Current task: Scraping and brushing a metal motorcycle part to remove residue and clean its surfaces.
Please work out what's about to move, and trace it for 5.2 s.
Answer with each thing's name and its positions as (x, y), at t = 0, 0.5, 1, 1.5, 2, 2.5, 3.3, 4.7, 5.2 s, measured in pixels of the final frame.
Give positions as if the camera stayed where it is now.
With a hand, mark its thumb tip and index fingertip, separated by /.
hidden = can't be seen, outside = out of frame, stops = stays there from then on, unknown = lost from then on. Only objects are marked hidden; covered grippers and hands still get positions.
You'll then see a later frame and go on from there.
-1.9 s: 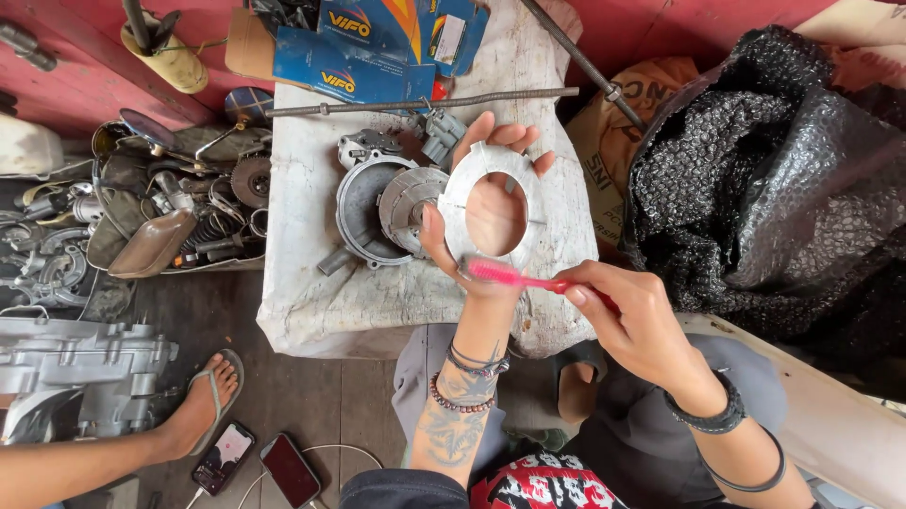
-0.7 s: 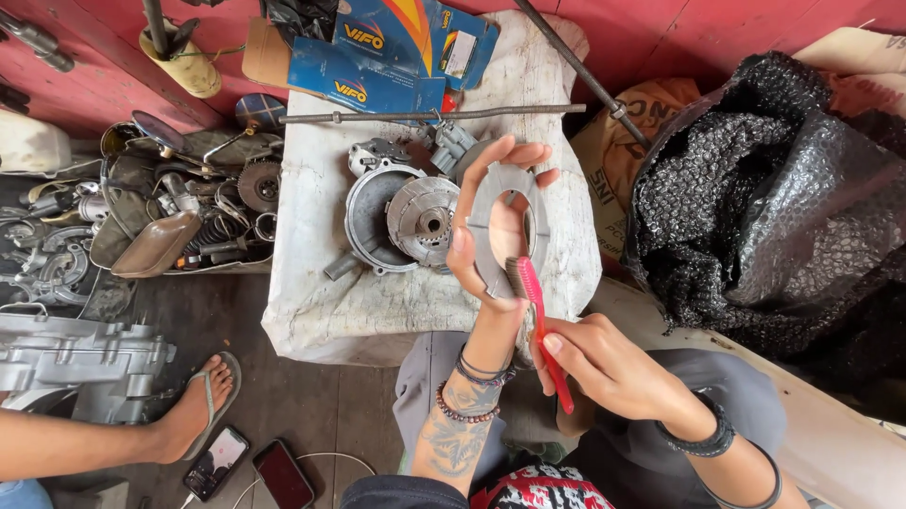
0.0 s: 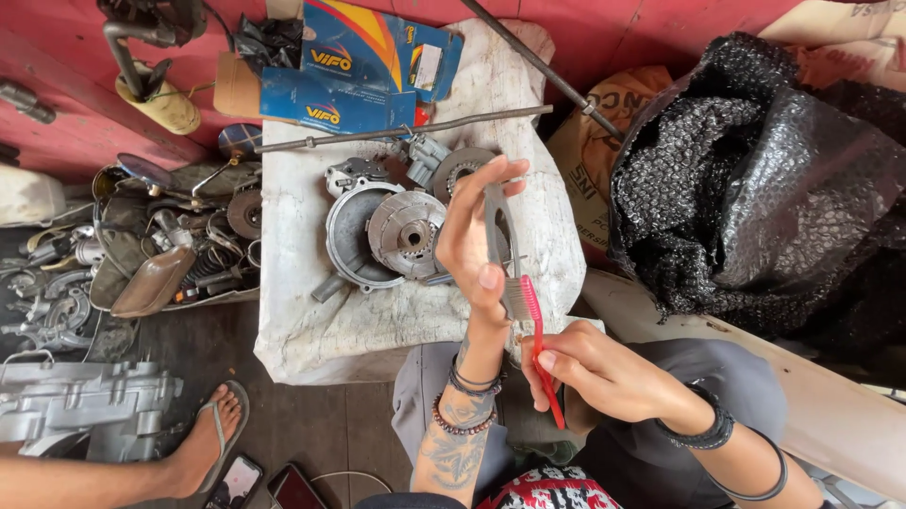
ring-shaped metal clutch plate: (503, 247) (518, 245) (527, 250) (494, 248) (482, 243) (489, 249) (488, 243) (487, 241) (471, 235)
red-pink toothbrush: (539, 352) (544, 341) (544, 348) (528, 356) (538, 345) (541, 345) (554, 308) (564, 271) (554, 264)
left hand: (491, 271)/(502, 165) (517, 268)/(526, 173) (527, 277)/(563, 187) (453, 248)/(501, 154) (427, 254)/(477, 153) (442, 263)/(483, 158) (430, 241)/(487, 158) (417, 224)/(493, 149) (403, 215)/(470, 143)
right hand: (535, 352)/(541, 397) (533, 344)/(546, 384) (530, 353)/(536, 396) (515, 363)/(540, 399) (526, 345)/(545, 384) (529, 344)/(549, 393) (545, 292)/(558, 339) (559, 281)/(572, 310) (551, 273)/(557, 298)

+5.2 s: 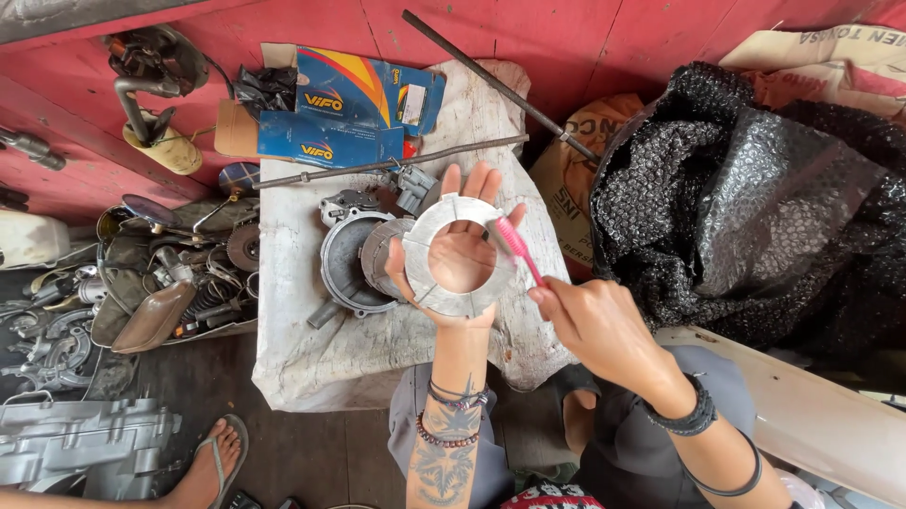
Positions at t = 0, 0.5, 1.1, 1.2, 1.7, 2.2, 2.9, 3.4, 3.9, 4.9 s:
ring-shaped metal clutch plate: (459, 257) (474, 257) (493, 269) (490, 270) (493, 270) (479, 267) (478, 266) stops
red-pink toothbrush: (539, 281) (557, 255) (583, 239) (570, 256) (582, 262) (591, 272) (563, 313) (560, 319) (560, 318) (578, 294)
left hand: (393, 242)/(454, 172) (411, 229)/(478, 173) (448, 229)/(523, 186) (446, 231)/(519, 186) (443, 231)/(525, 192) (426, 224)/(502, 187) (425, 222)/(492, 192) (423, 223)/(489, 201) (421, 223)/(487, 203) (416, 224)/(478, 195)
right hand: (536, 290)/(545, 315) (553, 264)/(537, 260) (567, 230)/(565, 252) (547, 246)/(551, 265) (564, 245)/(569, 290) (574, 255)/(576, 298) (538, 300)/(557, 338) (531, 308)/(552, 341) (533, 310)/(540, 334) (554, 280)/(569, 322)

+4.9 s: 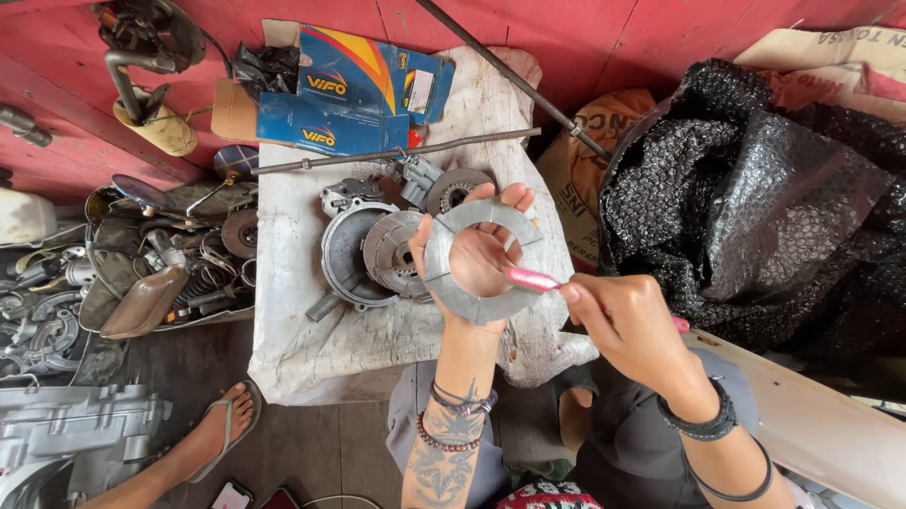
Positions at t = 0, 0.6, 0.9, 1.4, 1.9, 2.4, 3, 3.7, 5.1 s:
ring-shaped metal clutch plate: (484, 260) (544, 268) (540, 271) (580, 277) (573, 276) (548, 281) (593, 285) (566, 278) (572, 283)
red-pink toothbrush: (592, 298) (646, 272) (645, 267) (628, 276) (580, 283) (603, 280) (609, 305) (577, 330) (587, 327)
left hand: (425, 219)/(490, 191) (460, 275)/(602, 188) (490, 295)/(570, 177) (575, 362)/(616, 192) (576, 359)/(604, 194) (518, 348)/(576, 187) (621, 364)/(628, 200) (573, 342)/(587, 185) (588, 352)/(607, 194)
right hand: (567, 284)/(580, 326) (601, 267)/(597, 296) (647, 278)/(621, 258) (635, 279)/(590, 304) (588, 286)/(581, 321) (625, 294)/(607, 281) (627, 290)/(596, 287) (579, 318)/(559, 320) (594, 304)/(570, 306)

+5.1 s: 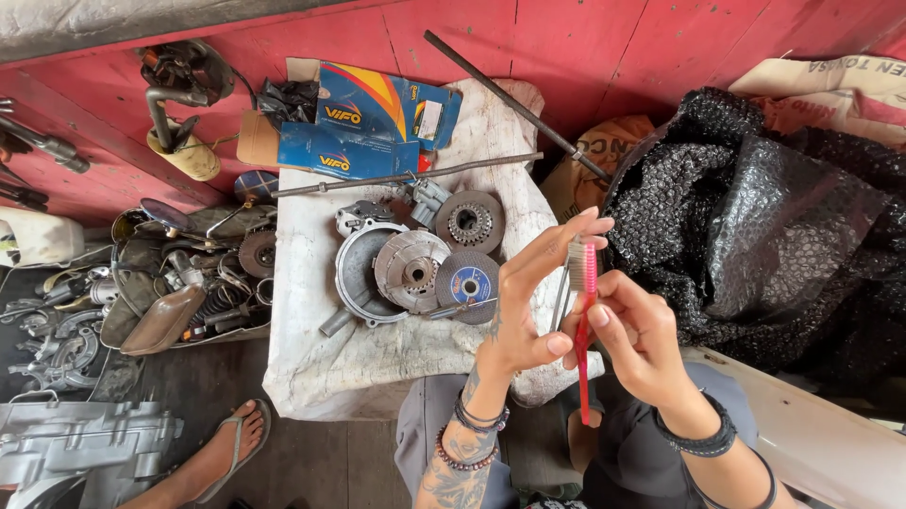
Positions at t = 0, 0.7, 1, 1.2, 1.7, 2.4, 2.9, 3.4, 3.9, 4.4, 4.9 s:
ring-shaped metal clutch plate: (565, 290) (540, 280) (572, 277) (560, 277) (517, 266) (504, 268) (488, 277) (490, 277) (505, 273) (512, 274) (492, 270)
red-pink toothbrush: (582, 334) (560, 369) (578, 351) (572, 356) (554, 382) (560, 357) (570, 388) stops
left hand: (579, 353)/(596, 209) (504, 302)/(570, 207) (568, 315)/(608, 219) (560, 312)/(587, 210) (490, 285)/(530, 197) (495, 308)/(493, 197) (491, 327)/(469, 210) (495, 331)/(475, 209) (505, 313)/(511, 209) (526, 320)/(531, 209) (493, 310)/(494, 204)
right hand: (588, 311)/(566, 315) (555, 353)/(553, 361) (588, 331)/(573, 337) (579, 339)/(573, 346) (543, 363)/(547, 373) (549, 327)/(547, 339) (549, 342)/(536, 302) (547, 349)/(541, 311) (554, 343)/(547, 309) (558, 337)/(551, 303) (550, 344)/(536, 307)

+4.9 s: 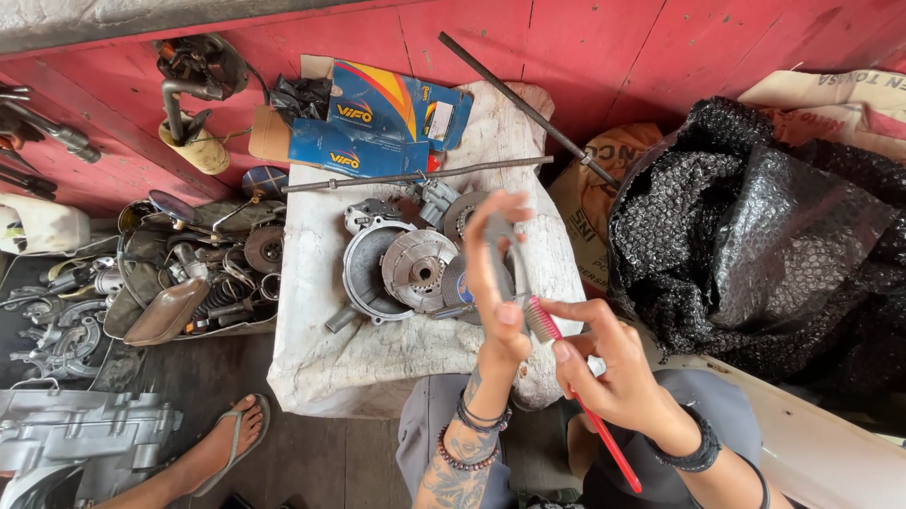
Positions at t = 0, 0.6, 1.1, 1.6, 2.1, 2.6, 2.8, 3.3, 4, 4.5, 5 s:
ring-shaped metal clutch plate: (507, 270) (528, 276) (507, 273) (505, 272) (493, 273) (495, 274) (478, 273) (479, 264) (508, 263) (533, 267) (538, 272)
red-pink toothbrush: (580, 396) (586, 387) (580, 390) (579, 393) (577, 394) (585, 399) (584, 402) (581, 406) (589, 402) (596, 401) (648, 296)
left hand: (509, 309)/(509, 205) (544, 317)/(554, 213) (520, 309)/(518, 207) (517, 304)/(515, 207) (495, 301)/(488, 199) (498, 306)/(487, 204) (478, 304)/(460, 204) (469, 280)/(467, 194) (501, 282)/(500, 192) (510, 285)/(536, 196) (473, 254)/(568, 198)
right hand: (559, 346)/(546, 309) (567, 334)/(558, 300) (559, 340)/(548, 304) (558, 342)/(548, 306) (553, 343)/(540, 310) (559, 348)/(543, 315) (553, 353)/(536, 320) (550, 355)/(532, 320) (559, 349)/(543, 314) (569, 349)/(559, 316) (644, 289)/(633, 263)

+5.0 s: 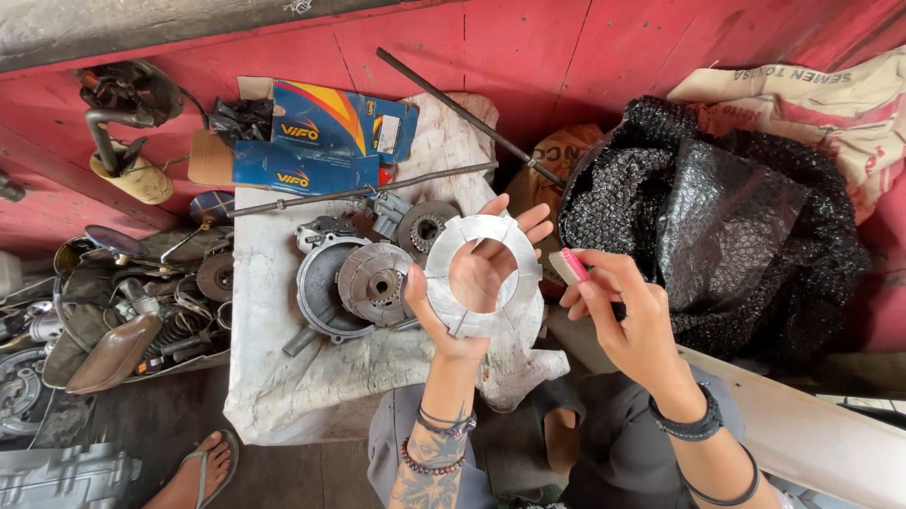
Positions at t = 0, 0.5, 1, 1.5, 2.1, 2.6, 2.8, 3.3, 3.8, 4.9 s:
ring-shaped metal clutch plate: (483, 276) (512, 290) (539, 305) (511, 304) (505, 301) (524, 307) (554, 317) (563, 322) (555, 325) (529, 320)
red-pink toothbrush: (592, 288) (628, 284) (623, 287) (627, 294) (566, 319) (606, 288) (609, 293) (642, 284) (653, 283) (618, 300)
left hand: (415, 263)/(507, 202) (443, 296)/(544, 218) (500, 332)/(588, 237) (441, 326)/(532, 224) (518, 355)/(517, 240) (469, 352)/(555, 233) (527, 371)/(598, 251) (523, 359)/(608, 256) (520, 357)/(599, 261) (508, 339)/(571, 251)
right hand: (587, 282)/(575, 258) (583, 300)/(573, 279) (568, 311)/(577, 289) (604, 301)/(603, 287) (547, 319)/(551, 322) (598, 288)/(599, 291) (603, 293)/(603, 291) (616, 287)/(624, 282) (613, 287)/(625, 284) (576, 314)/(594, 304)

